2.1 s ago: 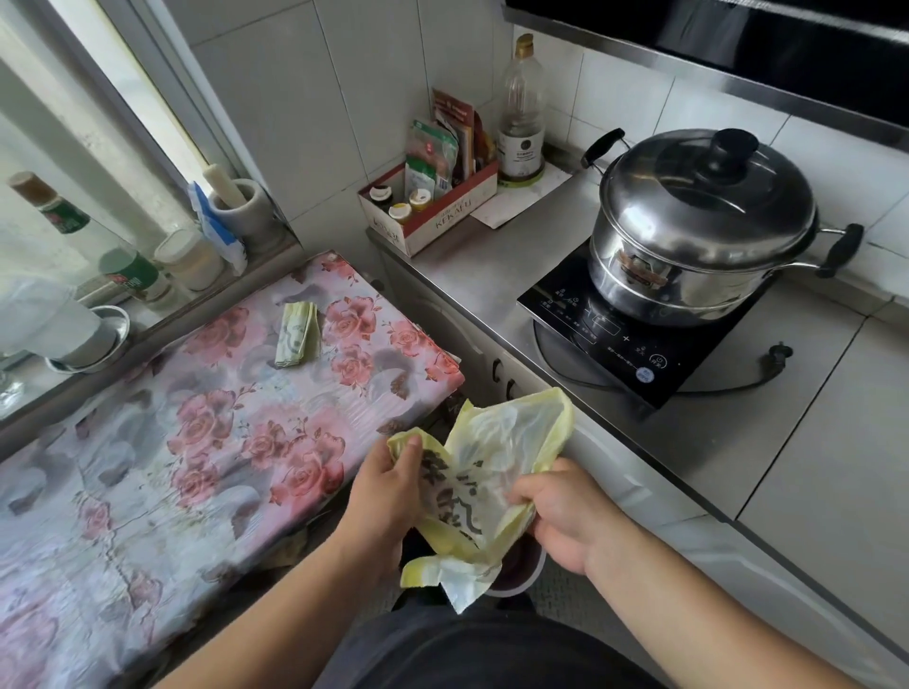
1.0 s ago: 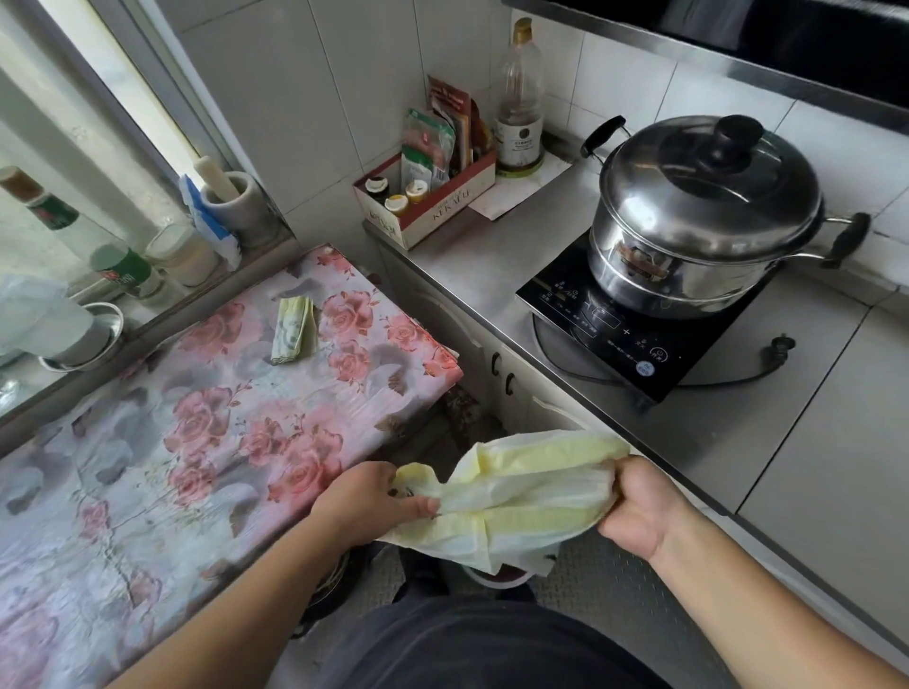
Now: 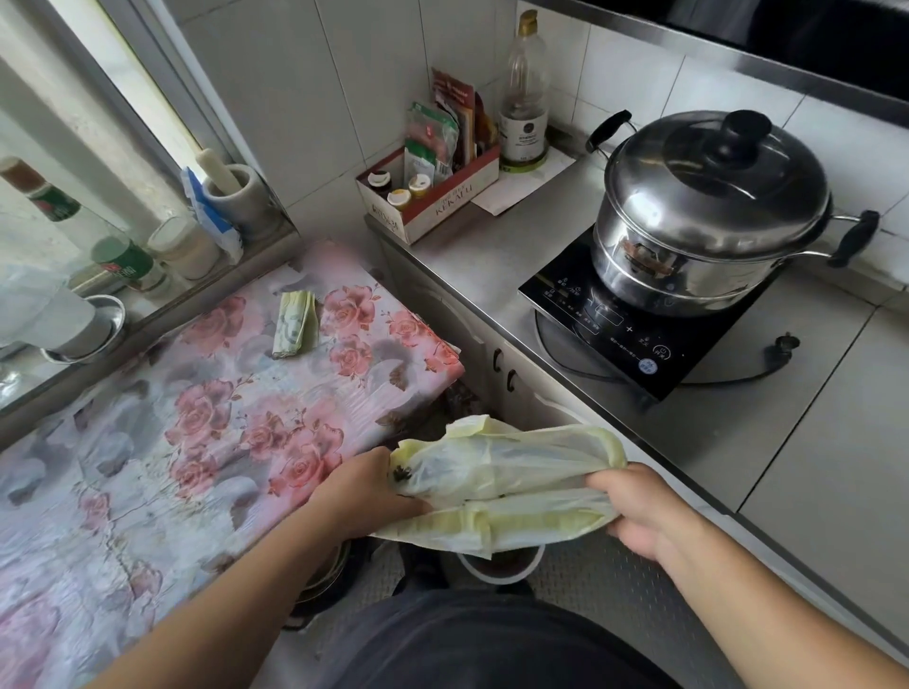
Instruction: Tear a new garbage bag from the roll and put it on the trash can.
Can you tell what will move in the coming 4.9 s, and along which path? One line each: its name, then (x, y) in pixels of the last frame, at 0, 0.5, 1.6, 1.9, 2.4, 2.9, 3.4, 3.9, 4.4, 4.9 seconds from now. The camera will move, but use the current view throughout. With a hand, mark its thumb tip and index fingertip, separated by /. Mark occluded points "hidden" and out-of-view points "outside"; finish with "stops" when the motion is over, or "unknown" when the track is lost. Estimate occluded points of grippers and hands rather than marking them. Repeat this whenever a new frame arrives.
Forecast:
yellow-rimmed translucent garbage bag: (497, 490) (492, 500) (498, 575) (497, 545) (498, 520) (500, 526) (496, 527) (496, 532) (499, 541) (494, 544)
left hand: (428, 507)/(395, 474) (412, 499)/(417, 480) (439, 542)/(438, 548) (450, 526)/(453, 525) (457, 498)/(461, 496) (458, 506)/(453, 509) (461, 528)/(423, 527) (445, 551)/(452, 553) (452, 555)/(457, 557) (449, 533)/(459, 543)
right hand: (583, 494)/(569, 481) (587, 491)/(560, 472) (547, 559)/(552, 572) (535, 535)/(540, 544) (536, 520)/(533, 527) (540, 527)/(550, 536) (514, 555)/(551, 568) (515, 576)/(517, 571) (519, 591)/(522, 583) (542, 565)/(532, 570)

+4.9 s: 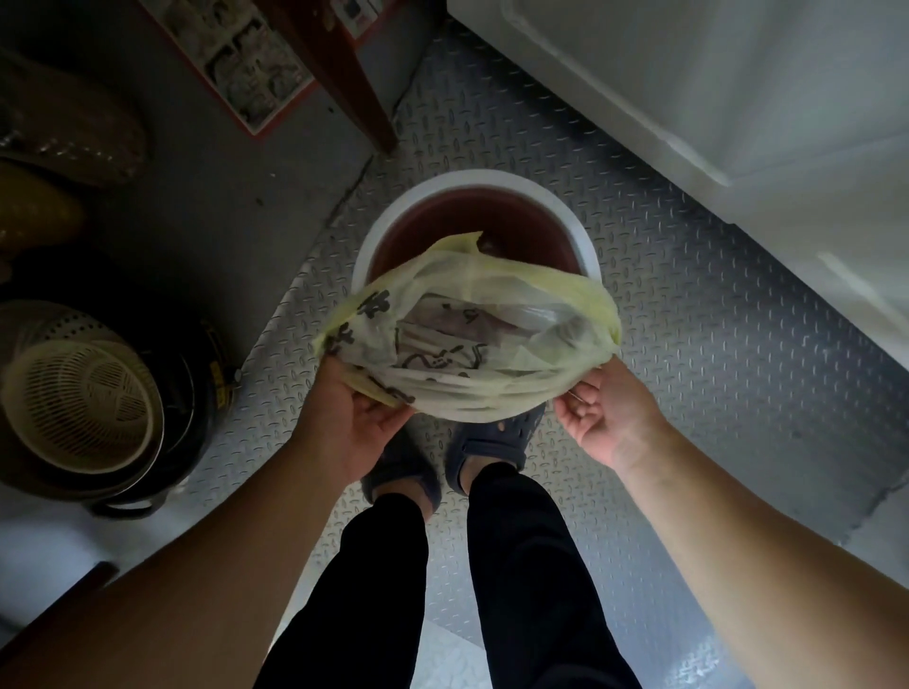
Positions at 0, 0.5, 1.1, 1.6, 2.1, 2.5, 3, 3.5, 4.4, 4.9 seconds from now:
yellow-rimmed translucent garbage bag: (472, 334) (472, 325) (477, 311) (481, 298) (470, 315) (465, 310) (481, 308) (482, 309) (477, 309) (476, 314)
left hand: (357, 337)/(390, 347) (351, 325)/(318, 286) (359, 191)/(364, 202) (396, 167)/(403, 181) (351, 252)/(359, 241) (329, 298)/(339, 284) (365, 299)/(393, 301) (345, 280)/(384, 289) (466, 290)/(453, 265) (461, 289)/(457, 287)
right hand: (585, 354)/(560, 363) (597, 292)/(613, 250) (585, 215)/(567, 223) (565, 188)/(563, 191) (574, 265)/(572, 257) (580, 289)/(579, 277) (574, 281)/(552, 279) (594, 282)/(583, 263) (481, 301)/(481, 292) (469, 298)/(470, 278)

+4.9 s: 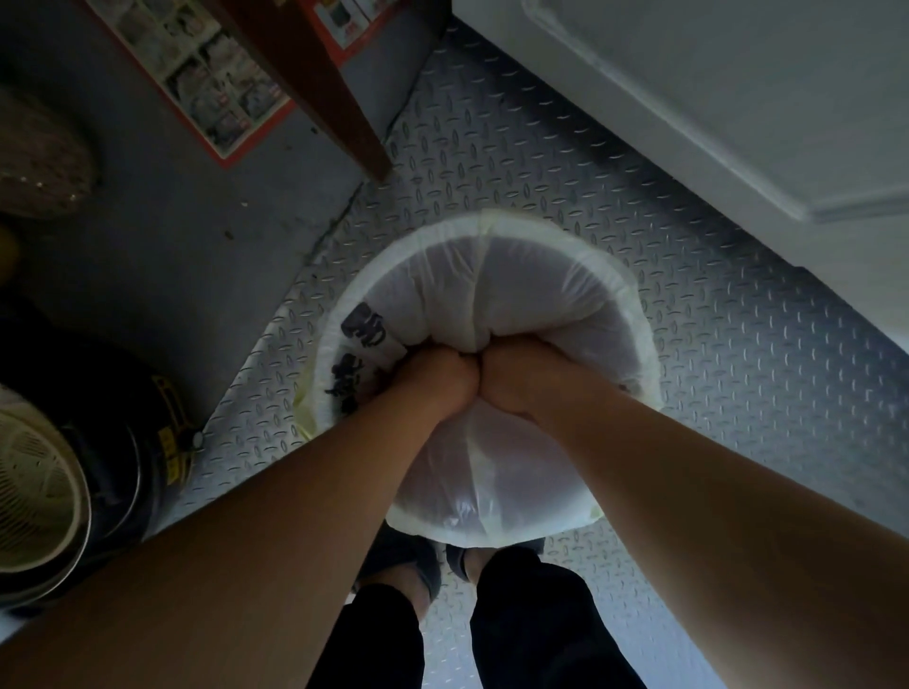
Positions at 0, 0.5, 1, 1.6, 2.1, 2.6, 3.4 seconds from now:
yellow-rimmed translucent garbage bag: (486, 372) (484, 372) (476, 374) (481, 363) (474, 352) (483, 361) (488, 371)
left hand: (468, 343)/(462, 337) (496, 298)/(459, 291) (490, 356)/(481, 340) (569, 551)/(579, 553) (541, 521)/(544, 508) (258, 398)/(320, 402) (328, 265)/(361, 285)
right hand: (478, 353)/(478, 327) (458, 484)/(475, 434) (458, 506)/(469, 451) (602, 493)/(601, 484) (588, 483)/(589, 468) (651, 375)/(633, 374) (636, 264)/(619, 270)

